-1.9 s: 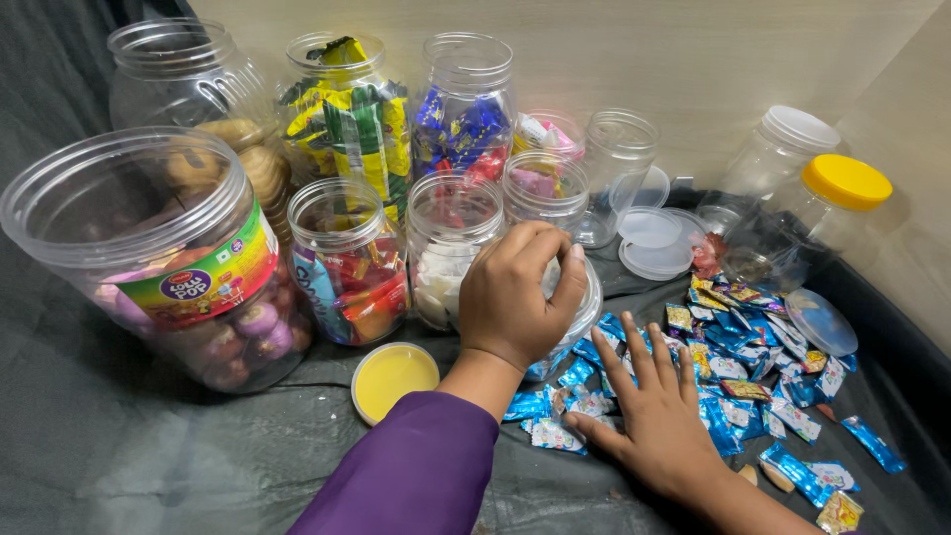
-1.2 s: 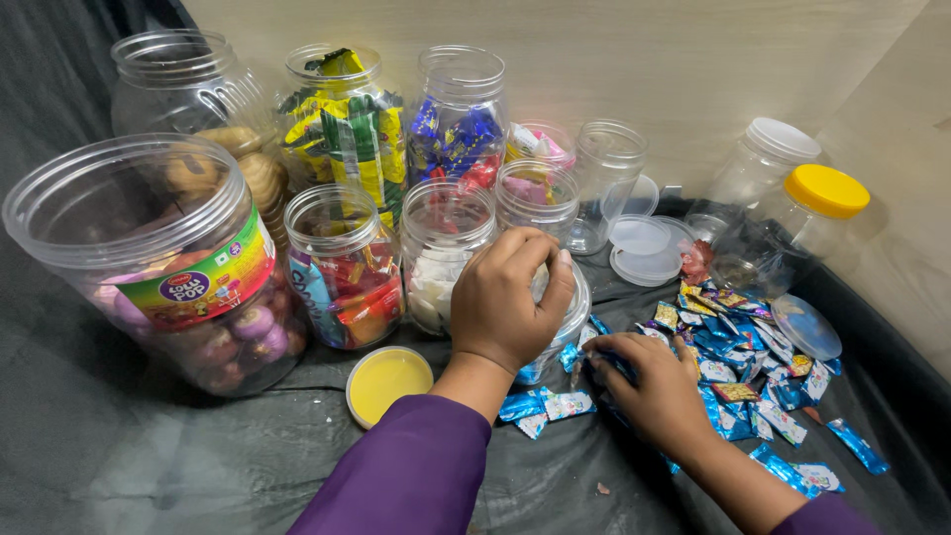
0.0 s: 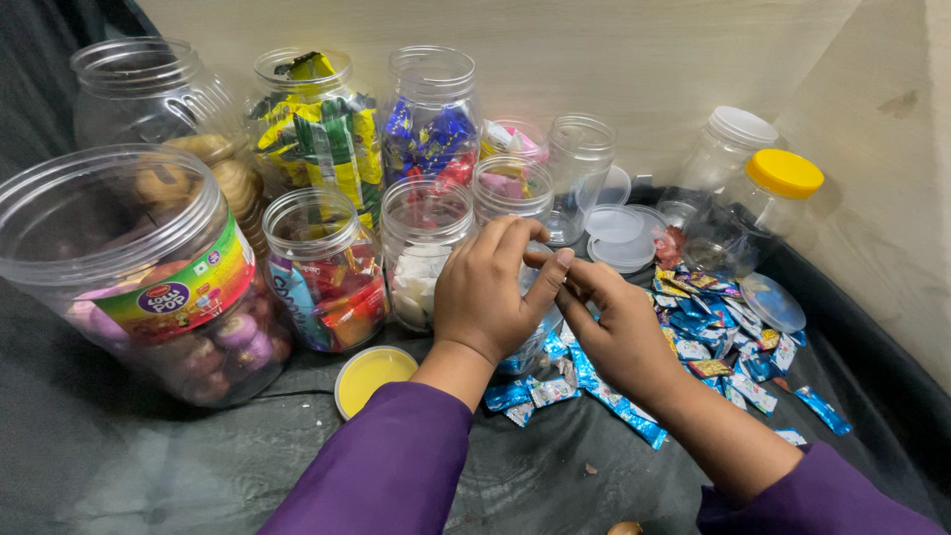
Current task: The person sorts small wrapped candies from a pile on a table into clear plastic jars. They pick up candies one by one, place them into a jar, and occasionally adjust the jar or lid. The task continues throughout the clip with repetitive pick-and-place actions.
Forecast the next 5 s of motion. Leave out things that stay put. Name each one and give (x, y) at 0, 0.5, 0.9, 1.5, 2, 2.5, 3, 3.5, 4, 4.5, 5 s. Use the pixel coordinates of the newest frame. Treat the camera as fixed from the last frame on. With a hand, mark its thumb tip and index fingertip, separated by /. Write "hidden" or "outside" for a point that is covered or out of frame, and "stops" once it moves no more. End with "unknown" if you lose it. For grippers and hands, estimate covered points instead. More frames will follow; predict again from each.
clear jar of blue candies: (523, 315) (524, 308) (523, 311) (536, 330) (541, 336) (535, 327) (531, 320) (525, 314) (527, 304) stops
blue wrapped candy: hidden hidden hidden (595, 362) (607, 332) (617, 322) (574, 249) hidden hidden hidden hidden
left hand: (569, 254)/(540, 240) (579, 274)/(549, 242) (575, 289)/(544, 238) (589, 256)/(554, 268) (580, 251)/(551, 267) (578, 239)/(547, 257) (580, 259)/(551, 260) (577, 258)/(545, 259) (568, 250)/(540, 252) stops
right hand: (554, 295)/(543, 255) (518, 435)/(574, 310) (554, 393)/(564, 340) (575, 368)/(587, 348) (580, 338)/(600, 322) (593, 313)/(582, 297) (573, 271)/(566, 249) (552, 307)/(551, 263) (527, 395)/(553, 322) (570, 359)/(576, 333) (577, 352)/(589, 317)

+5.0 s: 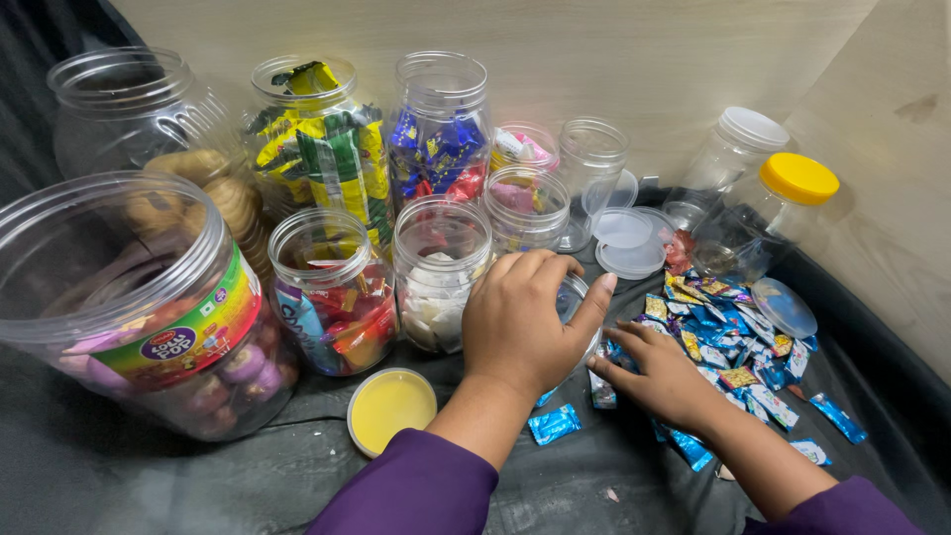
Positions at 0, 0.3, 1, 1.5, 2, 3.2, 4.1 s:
clear jar of blue candies: (562, 327) (563, 328) (564, 328) (556, 332) (545, 343) (542, 339) (548, 333)
blue wrapped candy: (615, 354) (618, 362) (632, 264) (584, 292) hidden hidden hidden
blue wrapped candy: hidden hidden hidden hidden hidden (612, 362) (581, 298)
left hand: (609, 284)/(575, 280) (604, 285)/(575, 274) (612, 283)/(572, 277) (574, 261)/(559, 246) (525, 378)/(455, 312) (517, 426)/(485, 358) (567, 399)/(485, 318)
right hand: (597, 368)/(608, 331) (619, 383)/(602, 340) (648, 271)/(654, 249) (589, 312)/(596, 290) (573, 406)/(596, 347) (608, 379)/(605, 342) (595, 273)/(597, 256)

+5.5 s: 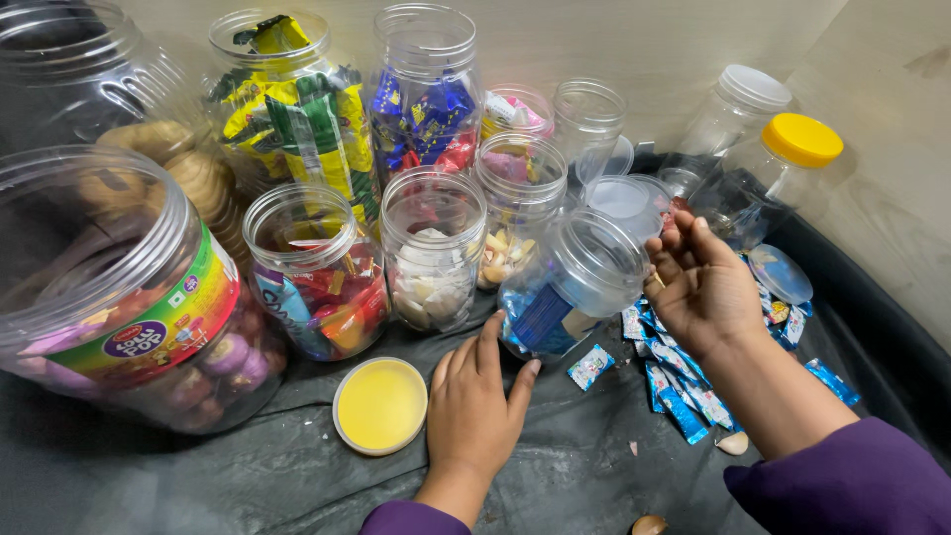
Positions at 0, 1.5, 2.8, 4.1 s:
clear jar of blue candies: (572, 285) (550, 297) (557, 299) (557, 299)
left hand: (534, 362)/(495, 312) (526, 369)/(501, 330) (514, 365)/(505, 339) (510, 360)/(499, 340)
right hand: (703, 224)/(683, 223) (558, 295)/(547, 270) (613, 338)/(626, 301) (571, 274)/(564, 247)

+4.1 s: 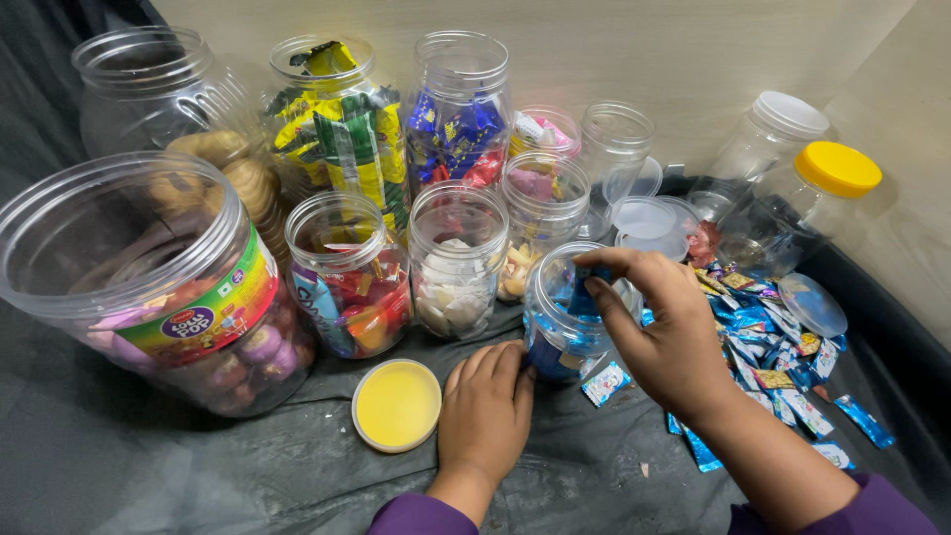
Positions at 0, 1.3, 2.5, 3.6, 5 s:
clear jar of blue candies: (575, 312) (582, 314) (593, 319) (593, 319) (615, 301)
blue wrapped candy: hidden (672, 336) (674, 246) (643, 260) hidden
left hand: (530, 370)/(521, 351) (534, 325)/(514, 296) (613, 172)/(594, 214) (654, 214)/(623, 223) (640, 291)/(637, 195)
right hand: (593, 290)/(587, 263) (667, 349)/(662, 317) (684, 253)/(677, 236) (632, 271)/(621, 249) (632, 277)/(637, 247)

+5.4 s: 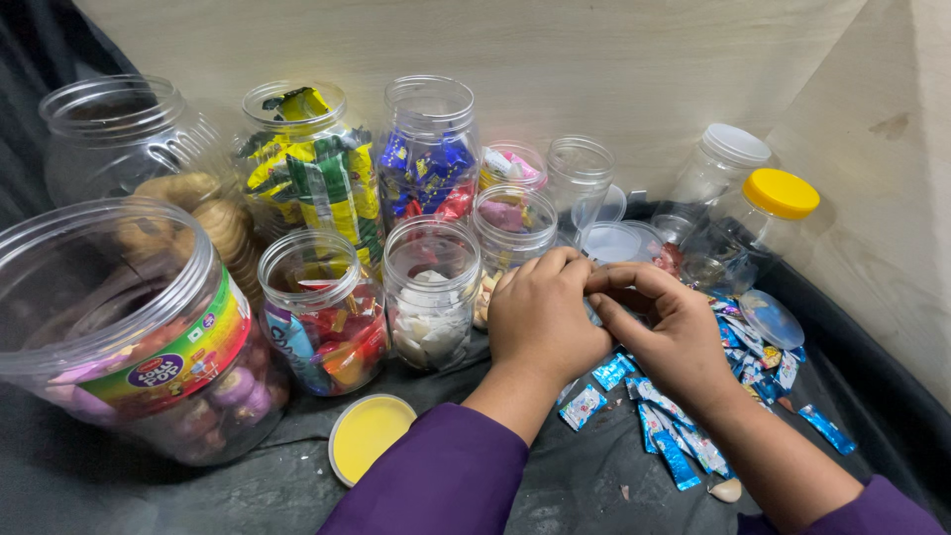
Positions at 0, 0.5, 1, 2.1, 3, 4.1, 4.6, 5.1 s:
blue wrapped candy: hidden hidden (682, 337) (611, 285) hidden hidden hidden hidden
blue wrapped candy: hidden hidden hidden hidden hidden hidden (701, 275) (671, 274)
left hand: (595, 307)/(592, 278) (615, 312)/(588, 290) (614, 312)/(588, 293) (599, 319)/(583, 254) (614, 318)/(580, 254) (617, 306)/(585, 292) (616, 307)/(584, 290) (620, 306)/(588, 267)
right hand: (598, 306)/(592, 283) (664, 342)/(705, 304) (672, 355)/(680, 317) (591, 302)/(592, 270) (607, 304)/(602, 262) (661, 345)/(685, 321) (703, 294)/(710, 269) (681, 269)/(669, 268)

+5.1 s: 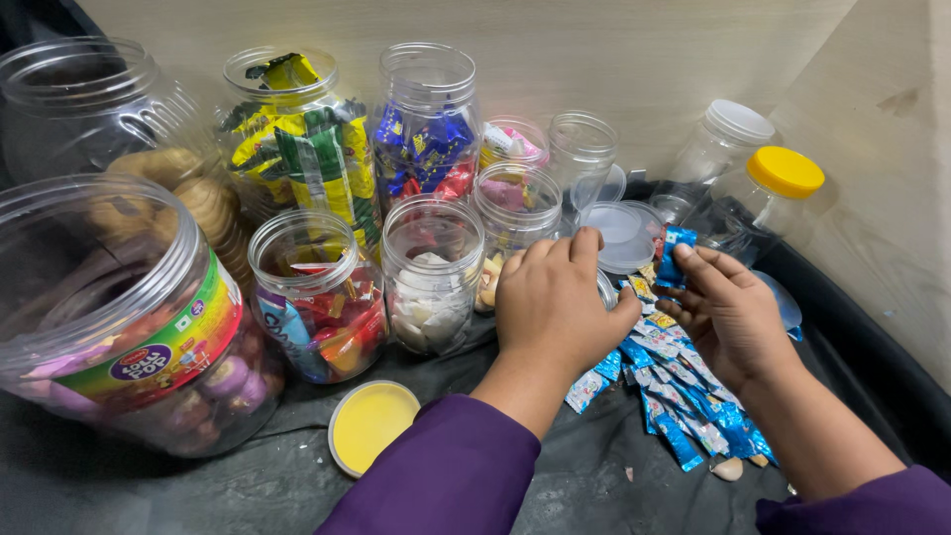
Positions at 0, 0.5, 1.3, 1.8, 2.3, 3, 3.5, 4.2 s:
translucent round plastic lid: (780, 302) (780, 302) (780, 302) (760, 318) (747, 339) (721, 357) (723, 398) (723, 398)
blue wrapped candy: (676, 256) (612, 263) hidden hidden hidden hidden hidden hidden
left hand: (627, 289)/(594, 248) (616, 287)/(581, 205) (634, 294)/(597, 270) (634, 295)/(597, 272) (634, 294)/(597, 273) (633, 293)/(595, 269) (635, 295)/(598, 273) (613, 305)/(589, 215)
right hand: (687, 251)/(674, 250) (614, 279)/(618, 258) (676, 269)/(686, 241) (728, 296)/(772, 281) (707, 308)/(726, 291) (674, 335)/(669, 303) (676, 254)/(662, 248) (600, 290)/(596, 264)

